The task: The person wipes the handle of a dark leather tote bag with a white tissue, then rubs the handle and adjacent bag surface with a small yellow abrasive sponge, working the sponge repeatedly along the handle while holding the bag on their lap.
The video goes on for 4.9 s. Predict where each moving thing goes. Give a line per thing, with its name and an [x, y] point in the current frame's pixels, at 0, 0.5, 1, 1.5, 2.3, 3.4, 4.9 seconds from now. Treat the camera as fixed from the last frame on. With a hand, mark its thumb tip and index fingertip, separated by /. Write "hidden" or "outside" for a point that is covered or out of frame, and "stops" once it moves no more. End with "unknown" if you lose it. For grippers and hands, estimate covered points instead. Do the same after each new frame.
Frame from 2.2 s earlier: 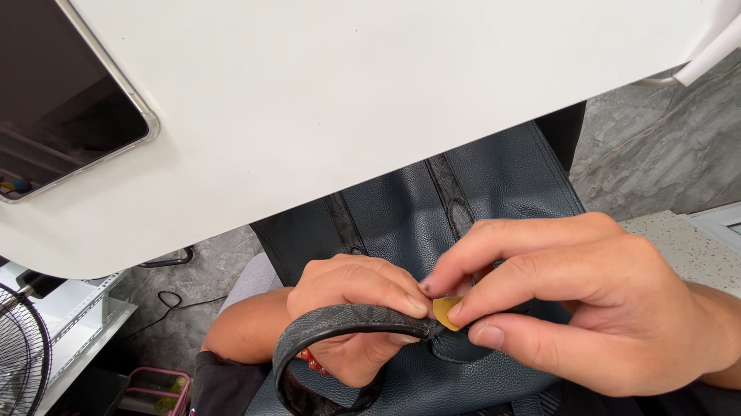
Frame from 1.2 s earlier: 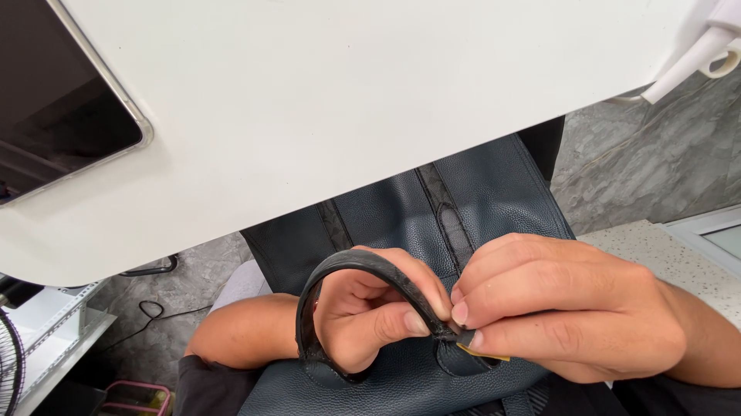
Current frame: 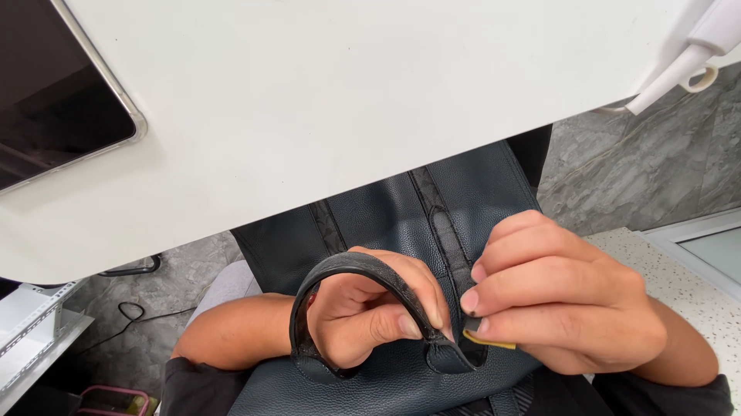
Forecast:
dark blue leather tote bag: [396, 240] [398, 241] [395, 243] [395, 245] [399, 244] [397, 240] [368, 236]
small yellow abrasive sponge: [482, 335] [462, 356] [461, 358] [464, 367] [472, 367] [457, 358] [452, 337]
left hand: [415, 319]/[434, 316] [424, 333]/[436, 327] [426, 327]/[436, 331] [423, 326]/[434, 330] [427, 338]/[438, 337] [428, 332]/[438, 329] [425, 310]/[445, 305]
right hand: [477, 334]/[477, 318] [473, 354]/[462, 331] [469, 364]/[466, 343] [474, 373]/[469, 354] [478, 371]/[479, 351] [477, 368]/[473, 344] [466, 348]/[460, 335]

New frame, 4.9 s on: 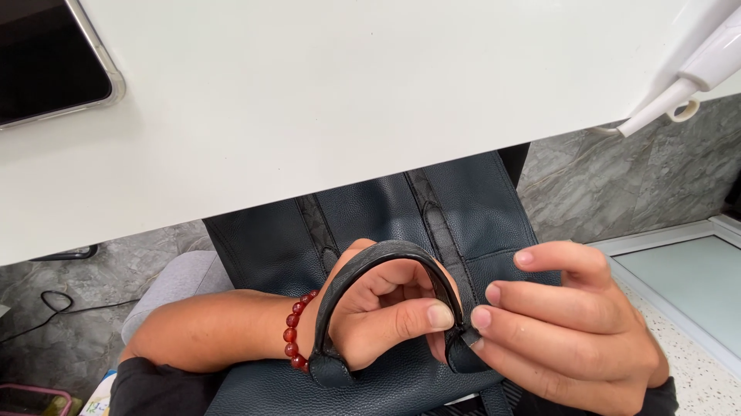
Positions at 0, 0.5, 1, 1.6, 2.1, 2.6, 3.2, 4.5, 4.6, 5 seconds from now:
dark blue leather tote bag: [382, 231] [388, 233] [391, 226] [402, 248] [416, 253] [430, 259] [426, 264] [424, 269] stops
small yellow abrasive sponge: [471, 339] [478, 338] [515, 324] [490, 352] [497, 372] [490, 390] [493, 381] [493, 405] [492, 401] [500, 380]
left hand: [441, 310]/[459, 306] [446, 310]/[463, 310] [439, 306]/[455, 307] [442, 348]/[452, 326] [442, 351]/[454, 358] [443, 384]/[454, 377] [447, 403]/[450, 391] [471, 396]/[473, 409] [471, 399]/[475, 409] [464, 404]/[476, 412]
right hand: [485, 350]/[479, 337] [485, 355]/[485, 335] [498, 326]/[511, 309] [491, 346]/[502, 328] [496, 368]/[511, 350] [510, 399]/[498, 385] [505, 381]/[499, 372] [496, 405]/[501, 389] [499, 397]/[504, 384] [492, 384]/[509, 362]

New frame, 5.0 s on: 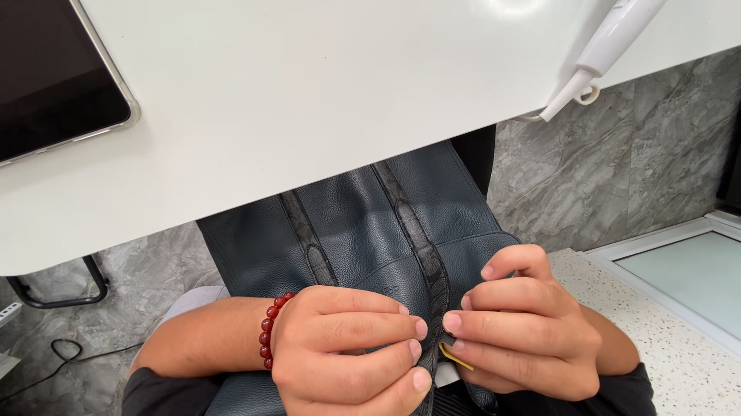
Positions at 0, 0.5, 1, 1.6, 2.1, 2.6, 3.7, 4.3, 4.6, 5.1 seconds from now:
dark blue leather tote bag: [370, 253] [376, 252] [383, 249] [389, 245] [392, 243] [393, 240] [393, 240] [387, 241] stops
small yellow abrasive sponge: [453, 352] [447, 357] [447, 349] [447, 360] [439, 351] [440, 344] [437, 346] [460, 274] [445, 298] [436, 328]
left hand: [409, 367]/[418, 371] [405, 363]/[416, 365] [404, 360]/[412, 356] [407, 346]/[414, 345] [416, 349]/[414, 338] [409, 332]/[407, 326] [396, 322]/[404, 322] [386, 325]/[390, 314] [381, 329]/[388, 310] [389, 331]/[392, 312]
right hand: [447, 358]/[458, 334] [445, 356]/[452, 341] [444, 356]/[452, 343] [450, 361]/[452, 341] [448, 347]/[456, 335] [443, 344]/[449, 327] [441, 352]/[447, 329] [452, 287]/[476, 274] [452, 296]/[467, 277] [441, 323]/[439, 306]

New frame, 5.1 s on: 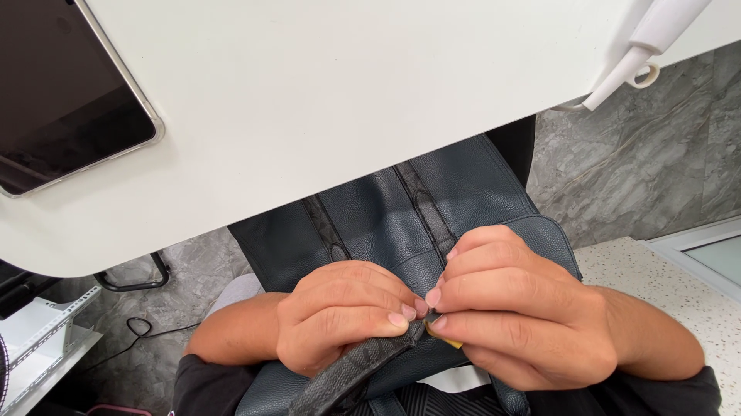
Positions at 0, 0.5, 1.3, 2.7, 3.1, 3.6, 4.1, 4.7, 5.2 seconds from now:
dark blue leather tote bag: [391, 240] [392, 239] [381, 253] [361, 262] [394, 252] [400, 247] [391, 245] stops
small yellow abrasive sponge: [442, 333] [446, 349] [450, 363] [451, 353] [439, 360] [446, 345] [441, 336] stops
left hand: [396, 333]/[398, 314] [403, 332]/[406, 318] [419, 382]/[425, 371] [406, 375]/[418, 380] [410, 345]/[409, 343] [400, 319]/[405, 310] [397, 315]/[404, 298] stops
right hand: [450, 327]/[445, 311] [449, 338]/[447, 321] [465, 372]/[464, 357] [459, 352]/[449, 338] [456, 347]/[444, 334] [455, 334]/[448, 320] [440, 335]/[439, 322] [443, 335]/[448, 317] [441, 335]/[449, 313]

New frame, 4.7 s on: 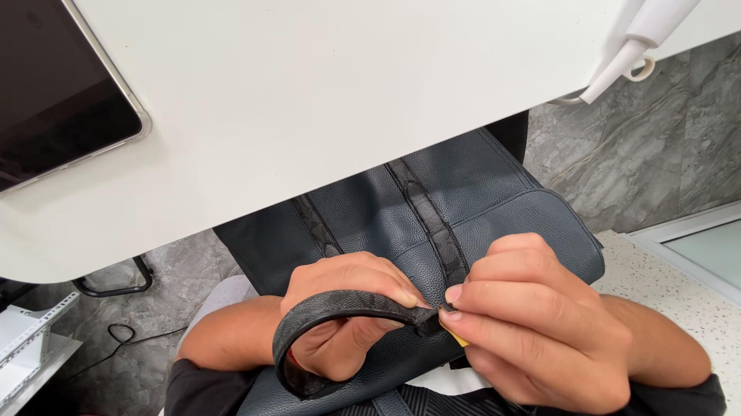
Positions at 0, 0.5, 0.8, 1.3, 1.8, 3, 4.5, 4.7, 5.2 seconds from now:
dark blue leather tote bag: [389, 237] [390, 237] [390, 236] [380, 231] [374, 232] [384, 234] [383, 240] [388, 239] [391, 240]
small yellow abrasive sponge: [453, 329] [452, 325] [466, 313] [444, 303] [441, 313] [430, 323] [440, 304] [434, 303] [433, 304]
left hand: [400, 308]/[407, 293] [401, 309]/[410, 290] [387, 299]/[398, 285] [380, 287]/[398, 272] [392, 289]/[406, 275] [400, 299]/[408, 288] [408, 321]/[410, 309] [403, 319]/[407, 308] [410, 311]/[413, 302]
right hand: [450, 327]/[457, 308] [448, 328]/[458, 305] [467, 317]/[472, 299] [469, 314]/[447, 285] [446, 312]/[447, 291] [434, 319]/[442, 297] [455, 319]/[452, 296] [452, 318]/[448, 296] [448, 319]/[440, 302]

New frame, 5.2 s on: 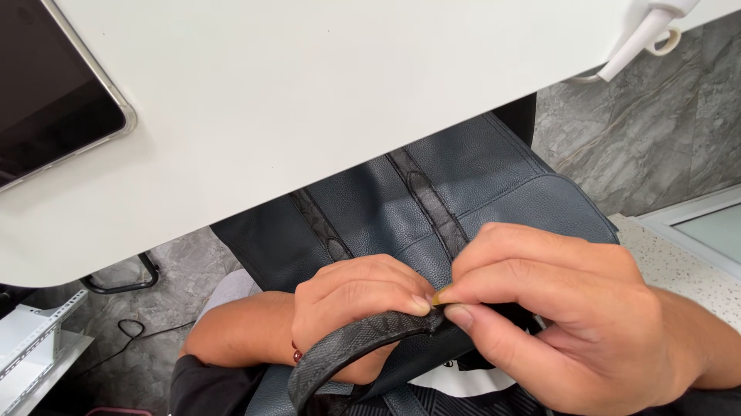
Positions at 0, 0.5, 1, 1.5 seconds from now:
small yellow abrasive sponge: [440, 297] [459, 287] [448, 318] [449, 342]
left hand: [416, 304]/[418, 295] [410, 306]/[414, 303] [402, 329]/[414, 312] [409, 314]/[423, 302]
right hand: [456, 312]/[447, 294] [483, 299]/[474, 285] [478, 331]/[463, 321] [467, 349]/[459, 320]

